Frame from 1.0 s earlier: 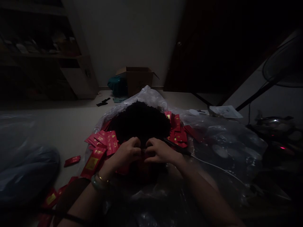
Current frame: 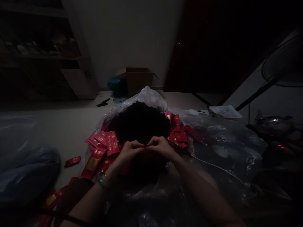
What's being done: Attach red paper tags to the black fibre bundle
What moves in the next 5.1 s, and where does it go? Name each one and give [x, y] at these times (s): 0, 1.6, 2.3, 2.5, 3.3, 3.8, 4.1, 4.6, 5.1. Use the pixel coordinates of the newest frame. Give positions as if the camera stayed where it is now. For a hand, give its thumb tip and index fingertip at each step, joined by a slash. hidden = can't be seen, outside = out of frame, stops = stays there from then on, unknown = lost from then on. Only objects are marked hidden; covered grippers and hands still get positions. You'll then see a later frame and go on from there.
red foil packet with gold label: [144, 158] [138, 153] [140, 157] [141, 157] [143, 157] [141, 156] [140, 150] [141, 155] [142, 156]
black corded heat-sealing tongs: [177, 147] hidden [152, 141] [148, 144] [151, 144] [152, 141] [153, 141] [150, 142] [150, 136]
left hand: [145, 149]/[146, 147] [144, 144]/[144, 144] [148, 149]/[146, 147] [149, 151]/[146, 147] [144, 143]/[144, 141] [148, 150]/[147, 146] [147, 148]/[145, 145] [146, 145]/[144, 139] [143, 142]/[143, 143]

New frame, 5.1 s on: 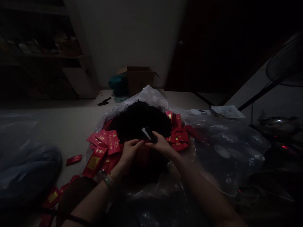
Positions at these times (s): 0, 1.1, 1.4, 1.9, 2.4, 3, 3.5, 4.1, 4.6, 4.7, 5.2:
red foil packet with gold label: [143, 155] [93, 144] hidden hidden hidden hidden hidden hidden hidden hidden hidden
black corded heat-sealing tongs: [151, 136] [157, 133] [157, 137] [161, 145] [156, 145] [156, 145] [156, 145] [156, 145] [156, 145] [156, 145] [159, 145]
red foil packet with gold label: hidden [126, 157] [125, 158] [129, 154] [143, 140] [146, 137] [144, 143] [141, 145] [134, 144] [134, 144] [136, 143]
left hand: [144, 141]/[144, 143] [106, 125]/[110, 122] [132, 141]/[132, 141] [134, 144]/[135, 142] [140, 143]/[137, 136] [144, 143]/[143, 140] [143, 152]/[144, 148] [141, 151]/[142, 140] [138, 147]/[135, 140] stops
right hand: [146, 144]/[147, 136] [152, 134]/[153, 130] [151, 140]/[153, 135] [163, 153]/[161, 144] [150, 138]/[152, 134] [148, 138]/[151, 136] [147, 144]/[145, 144] [144, 142]/[140, 145] [148, 125]/[145, 134] [145, 127]/[145, 131] [137, 145]/[139, 142]

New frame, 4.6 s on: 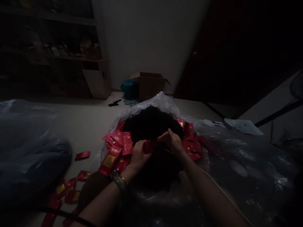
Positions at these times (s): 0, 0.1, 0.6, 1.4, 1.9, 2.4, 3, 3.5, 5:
black corded heat-sealing tongs: [166, 149] [166, 149] [170, 150] [177, 152] [187, 150] stops
red foil packet with gold label: [149, 146] [149, 146] [151, 146] [153, 146] [155, 149] [150, 147] [152, 149] stops
left hand: [151, 150]/[149, 142] [151, 150]/[148, 142] [149, 150]/[148, 142] [150, 150]/[148, 139] [153, 155]/[155, 143] [149, 147]/[149, 149] [149, 149]/[151, 151] [153, 150]/[159, 149] [153, 147]/[155, 147]
right hand: [165, 129]/[159, 138] [161, 131]/[159, 135] [151, 148]/[153, 145] [180, 160]/[177, 149] [160, 156]/[159, 144] [164, 173]/[160, 149] [163, 158]/[159, 151] [158, 145]/[155, 137] [160, 147]/[153, 142]

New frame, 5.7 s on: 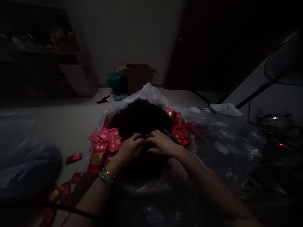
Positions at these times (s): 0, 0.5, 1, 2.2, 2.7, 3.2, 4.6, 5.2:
red foil packet with gold label: [143, 144] [143, 148] [144, 148] [143, 152] [143, 153] [144, 153] [146, 154] [146, 161]
left hand: [142, 145]/[144, 143] [143, 148]/[144, 140] [146, 151]/[146, 143] [146, 153]/[146, 147] [147, 153]/[146, 146] [147, 148]/[146, 144] [145, 142]/[145, 143] [149, 146]/[148, 144]
right hand: [149, 148]/[146, 143] [146, 149]/[145, 147] [152, 134]/[149, 132] [147, 154]/[143, 150] [145, 153]/[144, 152] [145, 146]/[144, 136] [147, 144]/[147, 142] [147, 145]/[147, 145]

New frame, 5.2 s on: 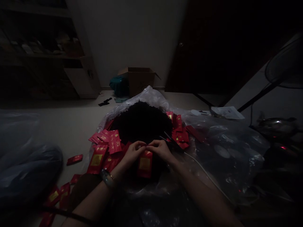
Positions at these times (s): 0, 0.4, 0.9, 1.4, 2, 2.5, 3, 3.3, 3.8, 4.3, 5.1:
black corded heat-sealing tongs: [172, 142] [173, 142] [171, 137] [151, 146] [151, 144] [151, 145] [152, 144] [151, 144] [151, 144] [151, 145] [155, 139]
red foil packet with gold label: [145, 163] [143, 158] [142, 155] [144, 160] stops
left hand: [148, 148]/[147, 146] [150, 151]/[149, 150] [149, 149]/[149, 147] [152, 154]/[150, 151] [148, 148]/[148, 145] [147, 147]/[147, 142] [151, 153]/[150, 149] [151, 154]/[149, 150] [145, 144]/[145, 142] [145, 144]/[145, 142] [148, 149]/[147, 142]
right hand: [146, 147]/[147, 147] [155, 141]/[157, 136] [163, 138]/[163, 132] [148, 151]/[144, 148] [148, 147]/[145, 144] [149, 149]/[146, 144] [149, 148]/[146, 143] [148, 147]/[145, 143] [149, 148]/[146, 144] [149, 148]/[146, 145] [153, 141]/[150, 138]

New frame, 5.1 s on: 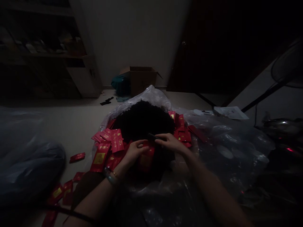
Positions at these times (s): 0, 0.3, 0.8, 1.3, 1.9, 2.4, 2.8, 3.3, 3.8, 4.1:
black corded heat-sealing tongs: [158, 139] [169, 143] [171, 146] stops
red foil packet with gold label: [146, 157] [145, 157] [148, 157] [112, 131] [74, 165] stops
red foil packet with gold label: hidden hidden hidden [129, 151] [130, 151] [143, 140] [146, 146] [147, 139] [147, 144] [142, 140]
left hand: [151, 148]/[150, 141] [147, 143]/[146, 142] [145, 141]/[147, 145] [149, 148]/[150, 145] [145, 152]/[151, 153] [141, 139]/[142, 139] [144, 143]/[145, 140] [144, 145]/[145, 136] [146, 147]/[148, 139] [144, 144]/[141, 136]
right hand: [155, 140]/[152, 137] [166, 145]/[166, 141] [147, 142]/[147, 143] [138, 132]/[136, 123] [138, 143]/[136, 142] [149, 143]/[149, 134] [149, 142]/[146, 141] [148, 141]/[148, 140] [147, 139]/[142, 146] [156, 131]/[151, 135]

